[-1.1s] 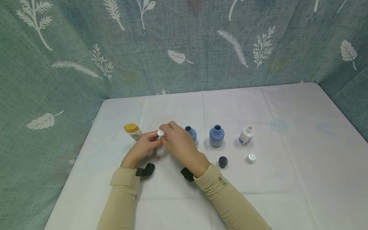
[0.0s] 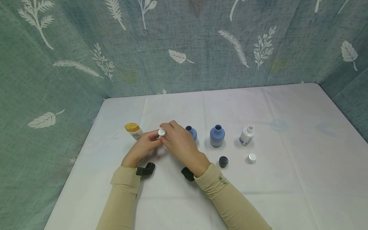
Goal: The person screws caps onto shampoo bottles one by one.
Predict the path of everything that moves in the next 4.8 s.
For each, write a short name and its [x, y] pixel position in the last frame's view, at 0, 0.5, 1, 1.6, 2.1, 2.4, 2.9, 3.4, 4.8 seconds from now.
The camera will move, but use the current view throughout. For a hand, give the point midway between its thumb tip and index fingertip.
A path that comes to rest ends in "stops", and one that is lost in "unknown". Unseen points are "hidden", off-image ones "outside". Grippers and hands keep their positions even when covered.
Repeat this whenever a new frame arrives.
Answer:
right hand: [155, 132] [155, 132] [155, 132] [155, 129] [161, 120] [166, 116] [167, 116] [155, 129] [154, 132]

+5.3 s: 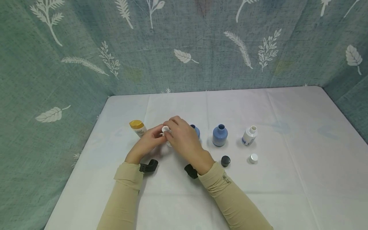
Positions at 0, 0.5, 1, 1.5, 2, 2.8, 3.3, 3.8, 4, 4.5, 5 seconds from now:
black bottle cap: hidden [198, 160] [198, 160] [198, 160] [198, 160] [198, 160] [198, 161] [204, 152] [206, 143] [199, 130] [194, 126]
blue shampoo bottle: [196, 132] [196, 132] [196, 132] [196, 132] [196, 132] [193, 135] [194, 135] [195, 136] [195, 138] [193, 139] [193, 139]
left hand: [164, 130] [162, 119] [165, 112] [182, 119] [186, 124] [190, 128] [191, 130] [193, 129] [193, 130] [190, 130] [189, 130]
right hand: [159, 128] [168, 114] [178, 107] [194, 119] [193, 148] [188, 162] [191, 161] [196, 149] [196, 140] [189, 127] [185, 124]

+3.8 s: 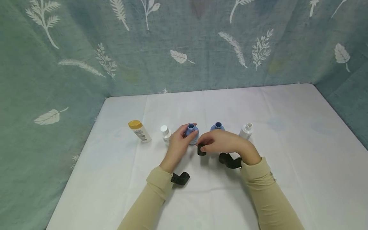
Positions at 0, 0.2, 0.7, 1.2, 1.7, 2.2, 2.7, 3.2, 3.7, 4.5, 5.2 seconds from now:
black bottle cap: [202, 149] [204, 141] [197, 128] [191, 125] [190, 127] stops
right hand: [194, 147] [194, 138] [187, 125] [183, 123] [181, 126] stops

